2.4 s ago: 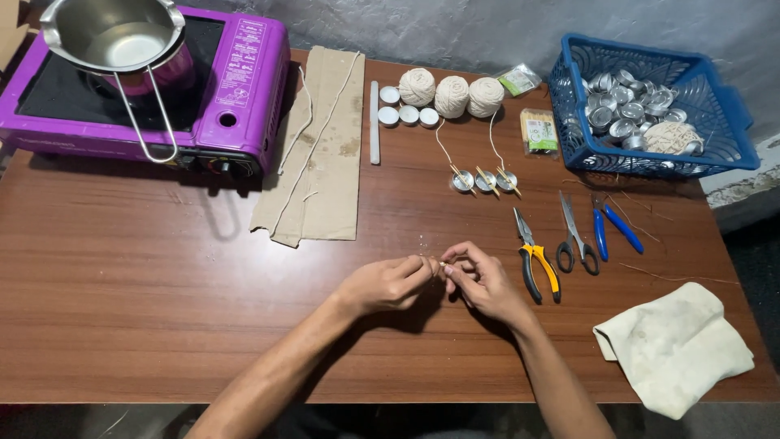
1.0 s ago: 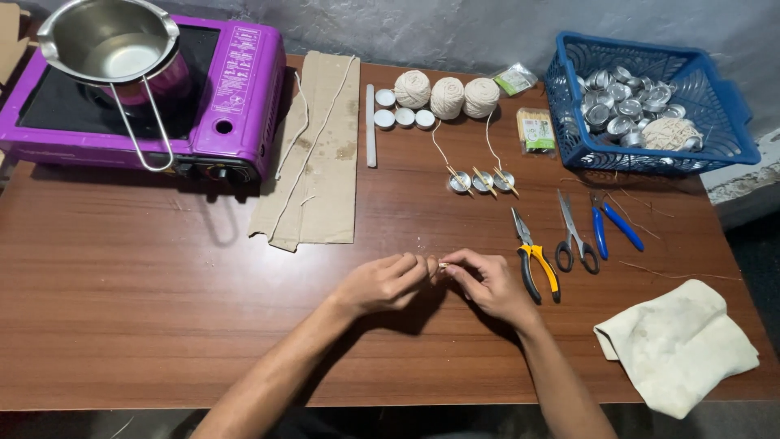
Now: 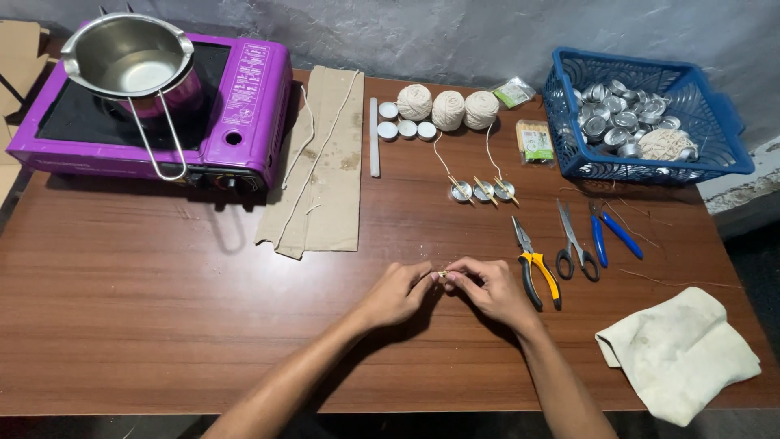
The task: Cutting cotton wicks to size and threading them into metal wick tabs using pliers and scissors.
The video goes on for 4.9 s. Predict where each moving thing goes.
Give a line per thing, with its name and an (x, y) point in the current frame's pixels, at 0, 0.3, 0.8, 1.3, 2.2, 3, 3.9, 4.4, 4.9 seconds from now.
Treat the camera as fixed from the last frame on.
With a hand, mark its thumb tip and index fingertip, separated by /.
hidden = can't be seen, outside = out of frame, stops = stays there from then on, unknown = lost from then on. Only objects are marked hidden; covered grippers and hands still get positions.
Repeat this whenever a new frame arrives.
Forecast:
left hand: (434, 277)/(425, 290) (433, 270)/(431, 283) (435, 268)/(431, 283) (434, 272)/(430, 284) (436, 265)/(434, 282) (428, 288)/(425, 303) (425, 263)/(419, 286) (427, 270)/(426, 285) (430, 267)/(419, 288)
right hand: (449, 273)/(440, 276) (440, 273)/(431, 266) (442, 272)/(437, 256) (444, 270)/(438, 264) (443, 269)/(433, 263) (446, 279)/(443, 280) (438, 305)/(443, 289) (612, 256)/(627, 252) (606, 233)/(619, 231)

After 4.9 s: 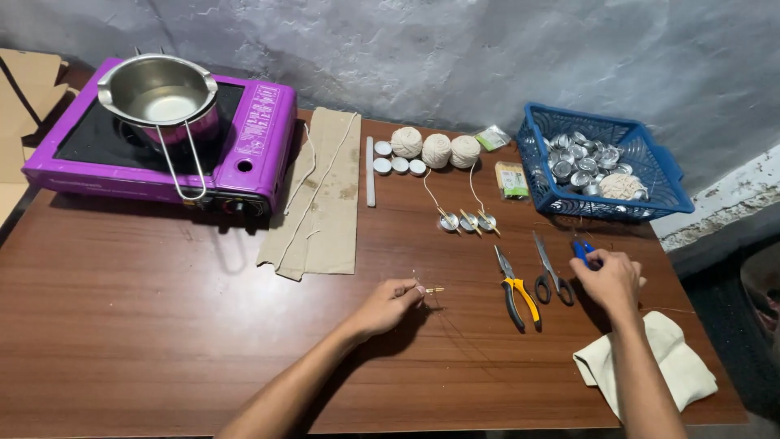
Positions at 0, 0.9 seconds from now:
blue-handled wire cutters: (584, 251) (474, 317)
right hand: (576, 261)/(587, 260) (466, 314)/(488, 328)

